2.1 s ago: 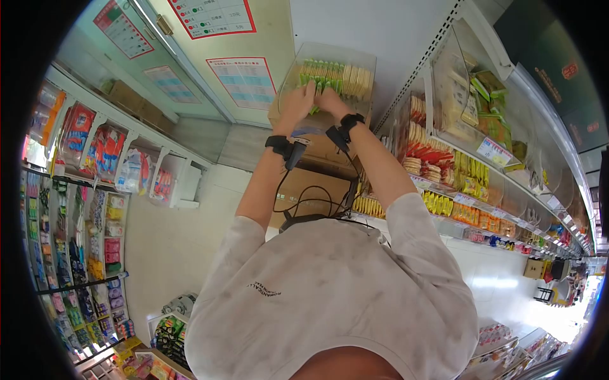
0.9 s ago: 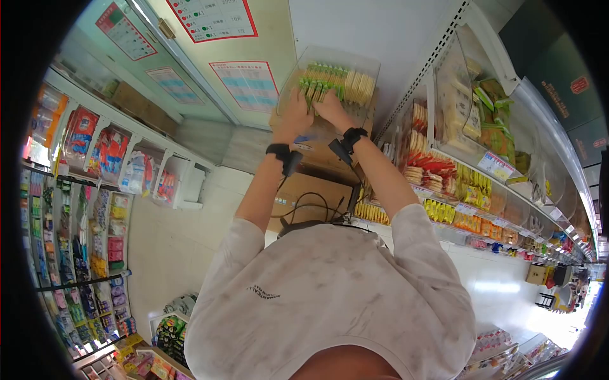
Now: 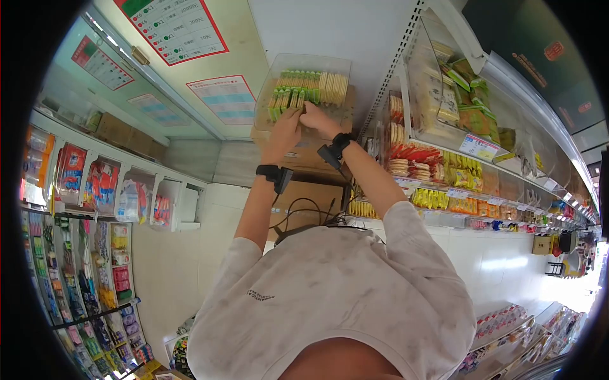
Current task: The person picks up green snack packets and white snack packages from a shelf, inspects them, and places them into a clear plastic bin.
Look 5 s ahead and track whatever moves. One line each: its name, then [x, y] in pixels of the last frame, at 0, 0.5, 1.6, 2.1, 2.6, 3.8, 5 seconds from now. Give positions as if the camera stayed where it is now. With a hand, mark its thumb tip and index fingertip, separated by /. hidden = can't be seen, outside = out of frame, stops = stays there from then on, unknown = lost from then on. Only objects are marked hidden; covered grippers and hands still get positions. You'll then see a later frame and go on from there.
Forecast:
stack of green snack packets: hidden hidden [482, 115] [454, 161] [374, 148] [379, 165] [390, 174]
left hand: [295, 123]/[301, 108] [298, 128]/[298, 113] [322, 141]/[331, 126] [385, 179]/[394, 135] [353, 133]/[390, 133] [365, 153]/[391, 155] [355, 155]/[392, 154]
right hand: [297, 115]/[296, 107] [301, 126]/[298, 115] [479, 116]/[502, 102] [458, 170]/[482, 141] [430, 162]/[449, 143] [503, 131]/[504, 120] [408, 169]/[412, 151]

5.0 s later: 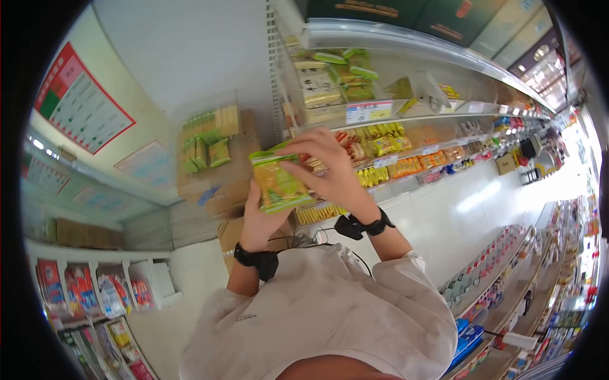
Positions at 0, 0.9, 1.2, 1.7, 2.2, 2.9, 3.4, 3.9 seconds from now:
stack of green snack packets: [280, 180] [255, 177] [248, 169] [235, 177] [234, 177] [245, 174] [254, 171] [258, 175]
green snack packet: hidden [359, 63] [285, 148] hidden hidden hidden hidden hidden
green snack packet: hidden hidden hidden hidden [354, 61] [354, 70] [354, 110] [294, 139]
left hand: [244, 177]/[282, 159] [242, 185]/[249, 168] [237, 176]/[246, 158] [214, 186]/[231, 158] [217, 189]/[226, 166] unknown
right hand: [288, 168]/[283, 150] [359, 76]/[378, 60] [298, 185]/[307, 139] [271, 191]/[266, 143] [340, 69]/[350, 67] [365, 58]/[367, 46] [364, 109]/[366, 89] [312, 148]/[315, 122]

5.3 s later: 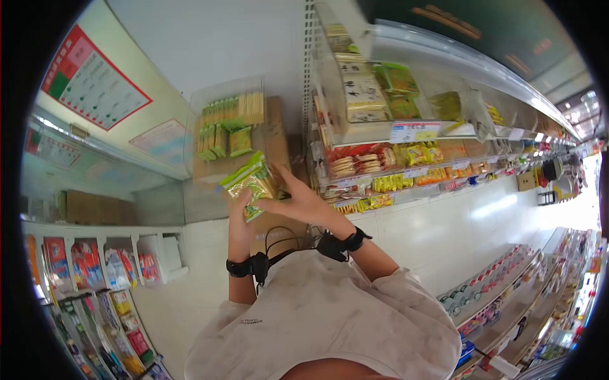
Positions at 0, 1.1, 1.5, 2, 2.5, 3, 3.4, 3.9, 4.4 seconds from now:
stack of green snack packets: [251, 185] [236, 133] [228, 134] [235, 136] [240, 138] [238, 142] [241, 140] [238, 135] [242, 139]
left hand: [245, 189]/[249, 174] [244, 149]/[241, 135] [226, 153]/[225, 141] [231, 156]/[220, 134] [230, 155]/[224, 134] [229, 152]/[224, 133] [232, 152]/[231, 135] stops
right hand: [263, 204]/[272, 162] [228, 150]/[250, 111] [223, 152]/[244, 114] [227, 148]/[257, 122] [236, 140]/[254, 131] [230, 153]/[256, 121] [232, 150]/[257, 123] [238, 139]/[256, 117] [238, 150]/[259, 122]

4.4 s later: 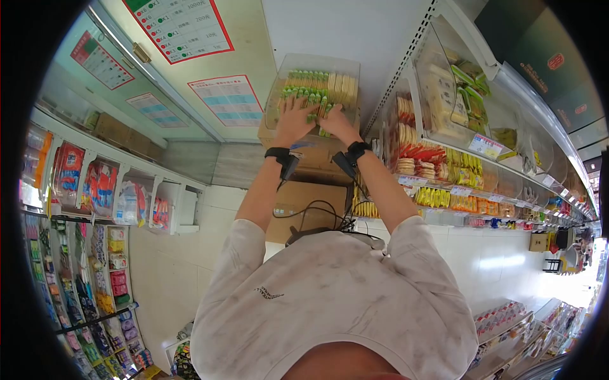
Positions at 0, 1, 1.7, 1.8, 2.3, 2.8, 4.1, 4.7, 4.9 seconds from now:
small bunch of green snack packets: hidden hidden hidden hidden [286, 116] [282, 116] [292, 116] [300, 115] [297, 115]
left hand: [314, 121]/[319, 105] [292, 107]/[296, 87] [269, 125]/[271, 116] [270, 125]/[272, 116] [264, 132]/[267, 122] [272, 128]/[272, 118] [279, 125]/[283, 110] [276, 119]/[274, 105] [276, 120]/[274, 107]
right hand: [317, 119]/[342, 102] [311, 109]/[327, 104] [278, 121]/[290, 118] [277, 124]/[289, 119] [293, 124]/[295, 115] [286, 106]/[289, 104] [287, 122]/[287, 107] [310, 104]/[315, 97] [306, 104]/[310, 98]

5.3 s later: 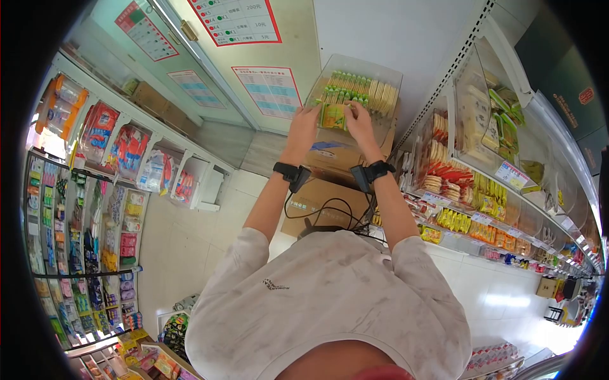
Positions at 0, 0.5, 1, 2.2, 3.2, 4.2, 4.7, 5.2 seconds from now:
small bunch of green snack packets: [333, 116] [335, 110] [337, 110] [349, 120] [336, 122] [322, 118] [324, 113] [327, 114]
left hand: [316, 117]/[321, 104] [310, 118]/[317, 103] [316, 115]/[317, 105] [350, 142]/[323, 102] [344, 144]/[322, 103] [319, 139]/[312, 122] [325, 135]/[325, 115] [326, 138]/[327, 113]
right hand: [345, 107]/[345, 104] [348, 113]/[354, 104] [350, 115]/[353, 104] [382, 112]/[363, 112] [336, 125]/[345, 113] [319, 120]/[327, 125] [335, 125]/[337, 122] [347, 128]/[364, 114]

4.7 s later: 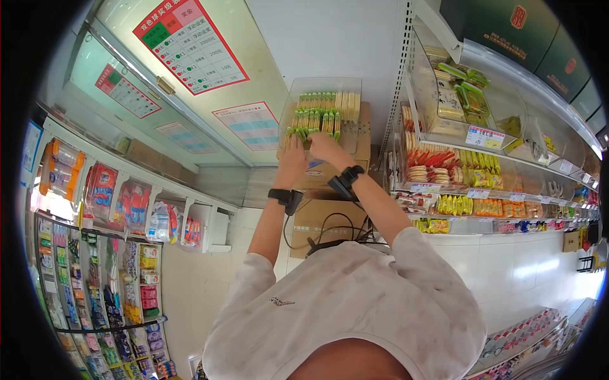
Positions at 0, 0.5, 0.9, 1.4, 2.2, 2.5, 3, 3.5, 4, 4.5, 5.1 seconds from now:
handful of green snack packets: hidden hidden hidden hidden hidden hidden [477, 82] [472, 82] [472, 80] [482, 95] [481, 133]
left hand: [303, 155]/[299, 137] [306, 158]/[301, 135] [325, 157]/[323, 131] [331, 159]/[330, 129] [324, 159]/[328, 128] [322, 159]/[327, 128] [323, 158]/[327, 128] [322, 157]/[327, 128] [323, 157]/[326, 129] [323, 158]/[328, 129] [353, 184]/[356, 151]
right hand: [309, 143]/[311, 140] [321, 143]/[335, 127] [324, 143]/[338, 124] [322, 144]/[336, 130] [344, 177]/[331, 164] [458, 100]/[450, 89] [475, 88]/[481, 78] [467, 73]/[471, 68] [465, 74]/[468, 68] [482, 103]/[491, 75] [471, 157]/[503, 126]

